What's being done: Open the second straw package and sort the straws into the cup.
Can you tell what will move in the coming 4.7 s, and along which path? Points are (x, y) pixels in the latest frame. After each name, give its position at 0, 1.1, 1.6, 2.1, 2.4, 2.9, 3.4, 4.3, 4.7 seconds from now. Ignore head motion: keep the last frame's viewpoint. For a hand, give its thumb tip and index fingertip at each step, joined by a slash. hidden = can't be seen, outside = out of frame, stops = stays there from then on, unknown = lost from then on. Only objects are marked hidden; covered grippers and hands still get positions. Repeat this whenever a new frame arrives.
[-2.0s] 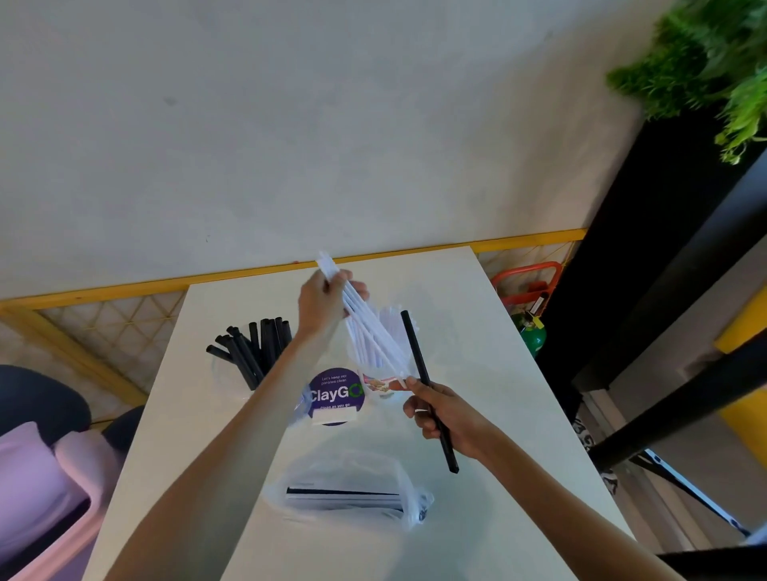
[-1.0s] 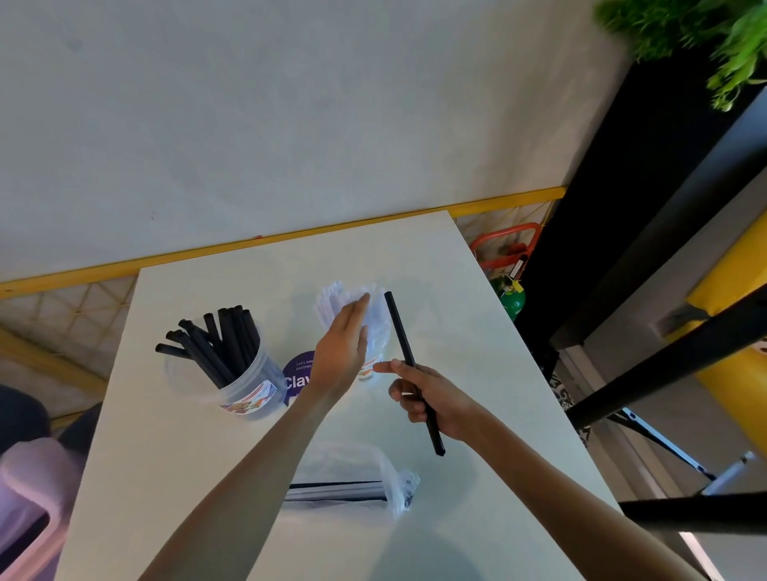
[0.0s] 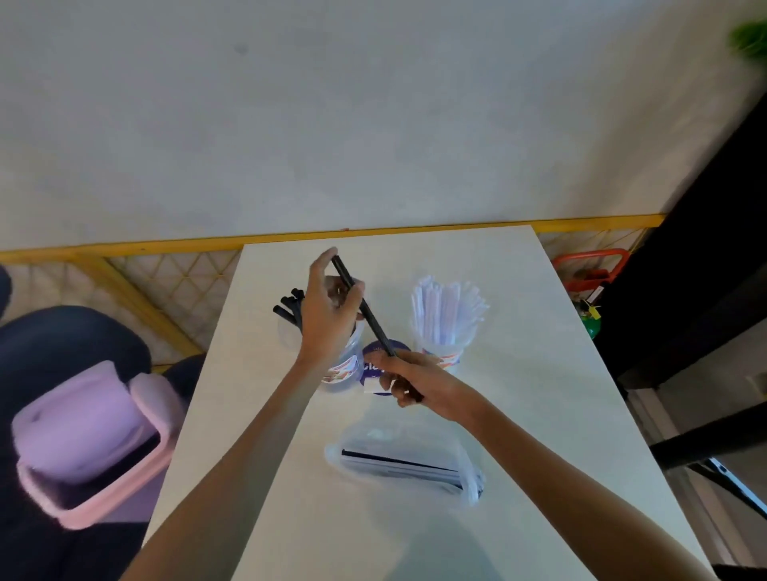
clear plastic bag of straws: (405, 465) (405, 465) (405, 465) (389, 475) (389, 468) (390, 465) (386, 468) (409, 470) (409, 470)
black straw: hidden hidden hidden hidden hidden (391, 461) (396, 453) (428, 408) (452, 421)
bunch of white wrapped straws: hidden hidden hidden hidden hidden hidden hidden (415, 405) (422, 378)
left hand: (359, 281)/(335, 250) (322, 311)/(318, 301) (334, 383)/(343, 375) (333, 460)/(338, 466) (330, 467)/(337, 467) (331, 460)/(338, 458) (325, 453)/(333, 458) (404, 334)/(398, 348) (413, 343)/(426, 357)
right hand: (371, 356)/(371, 369) (382, 415)/(381, 411) (390, 457)/(385, 446) (379, 472)/(381, 440) (379, 469)/(386, 443) (388, 464)/(394, 448) (387, 454)/(391, 456) (402, 384)/(387, 387) (425, 391)/(414, 392)

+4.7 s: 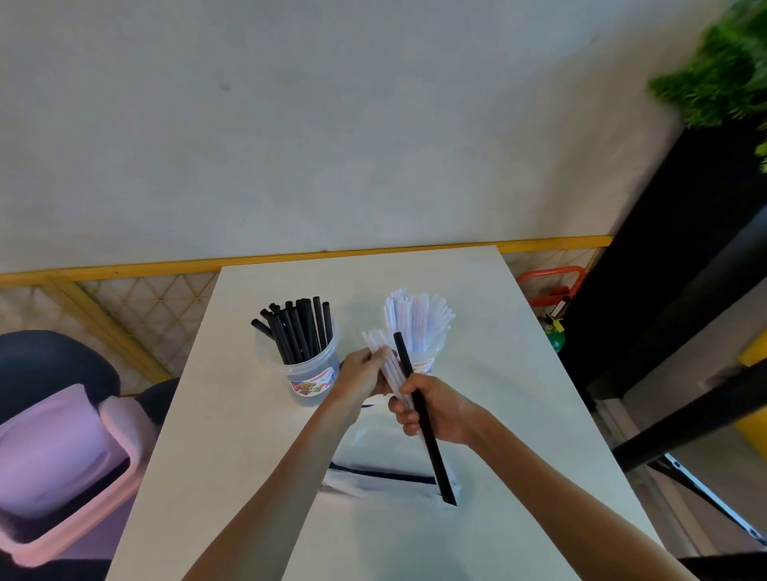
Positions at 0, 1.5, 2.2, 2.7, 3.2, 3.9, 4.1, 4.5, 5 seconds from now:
black straw: (424, 419) (478, 400) (486, 397) (474, 394) (404, 379) (275, 304) (289, 327) hidden hidden
bunch of white wrapped straws: (395, 381) (419, 319) hidden hidden hidden hidden hidden hidden hidden
left hand: (387, 349)/(399, 362) (425, 316)/(419, 312) (447, 315)/(453, 292) (434, 319)/(429, 296) (386, 323)/(373, 302) (278, 295)/(272, 269) (294, 320)/(286, 296) (295, 319)/(292, 314) (319, 397)/(333, 393)
right hand: (398, 393)/(388, 394) (456, 380)/(438, 372) (467, 380)/(453, 371) (456, 378)/(443, 369) (379, 366)/(381, 364) (347, 407)/(343, 414) (357, 421)/(352, 428) (370, 440)/(365, 444) (377, 468)/(363, 463)

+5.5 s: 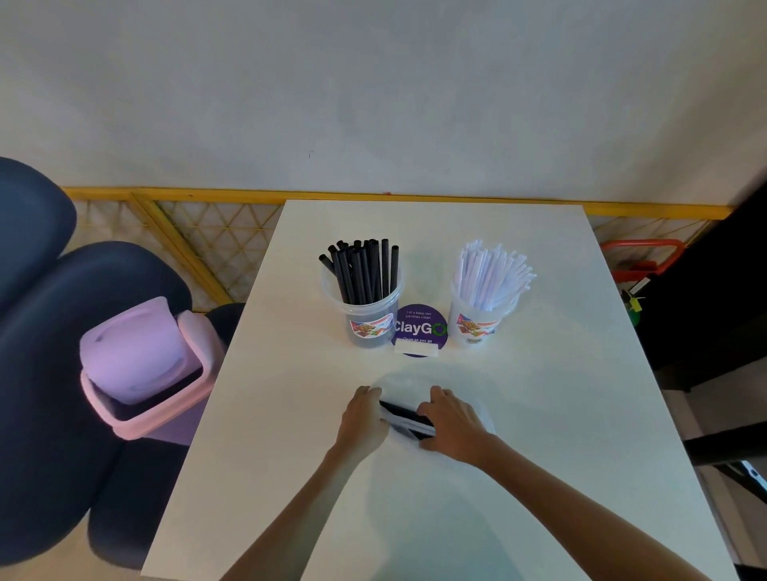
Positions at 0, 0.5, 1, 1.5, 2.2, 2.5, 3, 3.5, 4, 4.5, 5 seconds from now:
bunch of white wrapped straws: hidden hidden (402, 411) (415, 397) (455, 354) (429, 315) (453, 360) (455, 354) (474, 355) (474, 228) (501, 250)
black straw: hidden hidden hidden hidden (447, 364) (426, 303) (457, 369) (461, 355) (484, 354) (526, 362) (536, 352)
black straw: hidden hidden hidden hidden (452, 367) (432, 302) (462, 356) (469, 350) (492, 351) (537, 359) (547, 350)
left hand: (375, 416)/(377, 390) (366, 423)/(370, 400) (368, 419)/(369, 395) (354, 416)/(364, 414) (409, 320)/(412, 328) (450, 306)/(446, 316) (440, 299)/(449, 312) (439, 299)/(443, 310) (461, 303)/(464, 310) (459, 187)/(460, 186) (505, 237)/(506, 191)
right hand: (417, 433)/(420, 404) (410, 425)/(411, 395) (408, 426)/(414, 402) (417, 406)/(416, 400) (428, 341)/(431, 338) (432, 346)/(434, 331) (438, 327)/(432, 355) (447, 323)/(434, 343) (466, 330)/(460, 346) (523, 332)/(510, 346) (533, 323)/(518, 337)

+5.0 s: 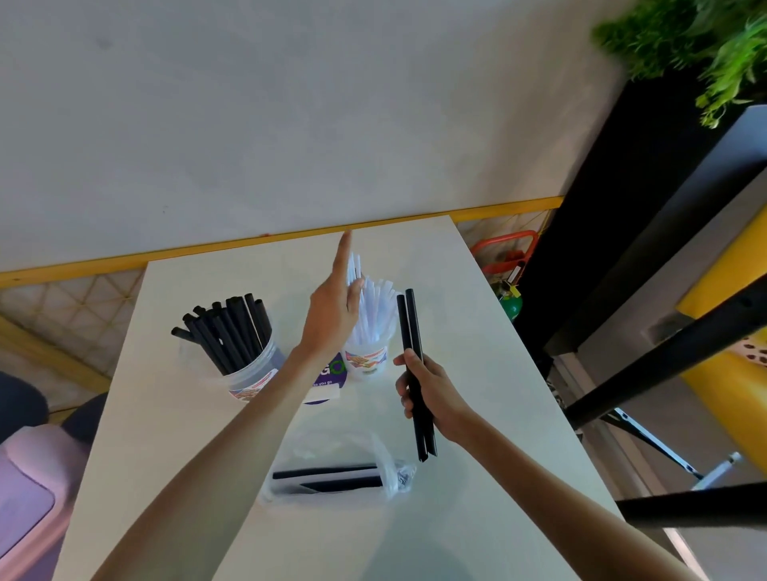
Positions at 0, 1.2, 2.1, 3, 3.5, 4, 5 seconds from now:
black straw: (412, 377) (369, 384) (169, 302) hidden hidden hidden hidden
black straw: (422, 373) (380, 377) (310, 393) (290, 395) (241, 339) (201, 306) hidden
single white wrapped straw: hidden hidden hidden (282, 388) (293, 394) (294, 392) (298, 388)
left hand: (358, 273)/(344, 231) (337, 303)/(325, 280) (169, 290)/(153, 256) (232, 325)/(226, 308) (206, 293)/(189, 271) (205, 298)/(193, 265) (256, 320)/(251, 293)
right hand: (404, 350)/(394, 367) (359, 357)/(342, 365) (291, 378)/(273, 383) (288, 373)/(261, 394) (283, 377)/(273, 392) (282, 376)/(267, 385) (288, 374)/(270, 381)

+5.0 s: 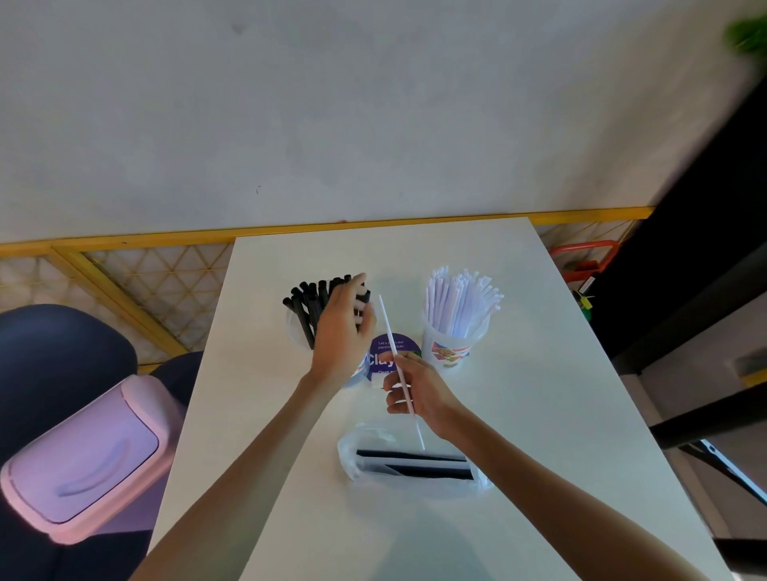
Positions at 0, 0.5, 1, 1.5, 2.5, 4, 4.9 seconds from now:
clear plastic bag of straws: (411, 461) (411, 461) (411, 461) (411, 461) (411, 461) (392, 466) (418, 479)
single white wrapped straw: (401, 371) (420, 316) (440, 276) hidden hidden hidden hidden
black straw: hidden hidden hidden hidden hidden (392, 464) (411, 440)
left hand: (368, 302)/(363, 275) (409, 268)/(402, 238) (444, 263)/(441, 238) (446, 305)/(444, 284) (386, 388)/(393, 366) (346, 485)/(341, 457) (352, 472)/(346, 458)
right hand: (391, 357)/(377, 362) (434, 352)/(413, 362) (463, 360)/(451, 365) (478, 363)/(462, 364) (404, 429)/(392, 426) (390, 474)/(396, 454) (390, 447)/(393, 448)

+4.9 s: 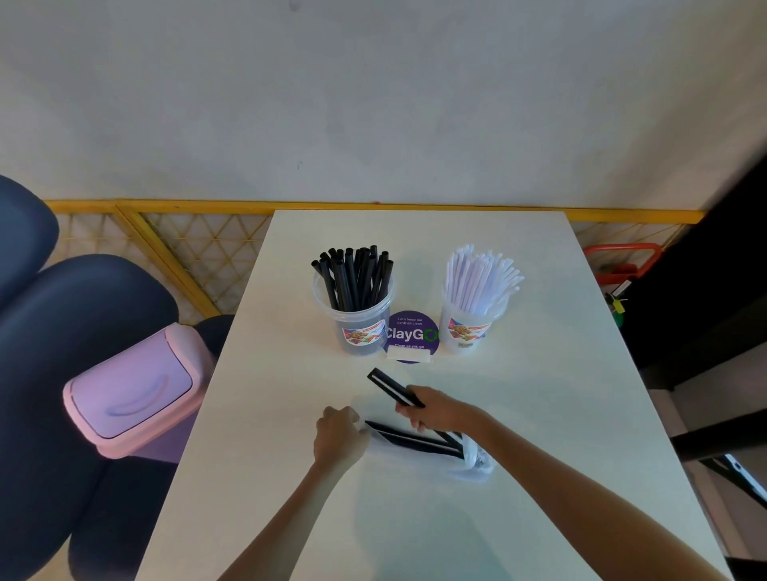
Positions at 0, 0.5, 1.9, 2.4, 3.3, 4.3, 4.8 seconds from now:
black straw: (410, 410) (426, 377) (419, 348) (346, 229) hidden hidden hidden
black straw: (418, 405) (439, 374) (441, 342) (432, 336) (427, 337) (332, 209) (356, 269)
bunch of white wrapped straws: (411, 405) (432, 375) (432, 342) (424, 337) (419, 337) (420, 346) (425, 341)
left hand: (360, 428)/(356, 416) (397, 335)/(405, 342) (398, 278)/(400, 287) (335, 187)/(316, 146) (363, 267)/(351, 249) (314, 168)/(282, 123) (359, 263)/(355, 242)
right hand: (398, 409)/(400, 411) (410, 350)/(405, 358) (414, 321)/(393, 330) (408, 321)/(397, 325) (419, 317)/(406, 333) (410, 320)/(404, 337) (416, 314)/(406, 332)

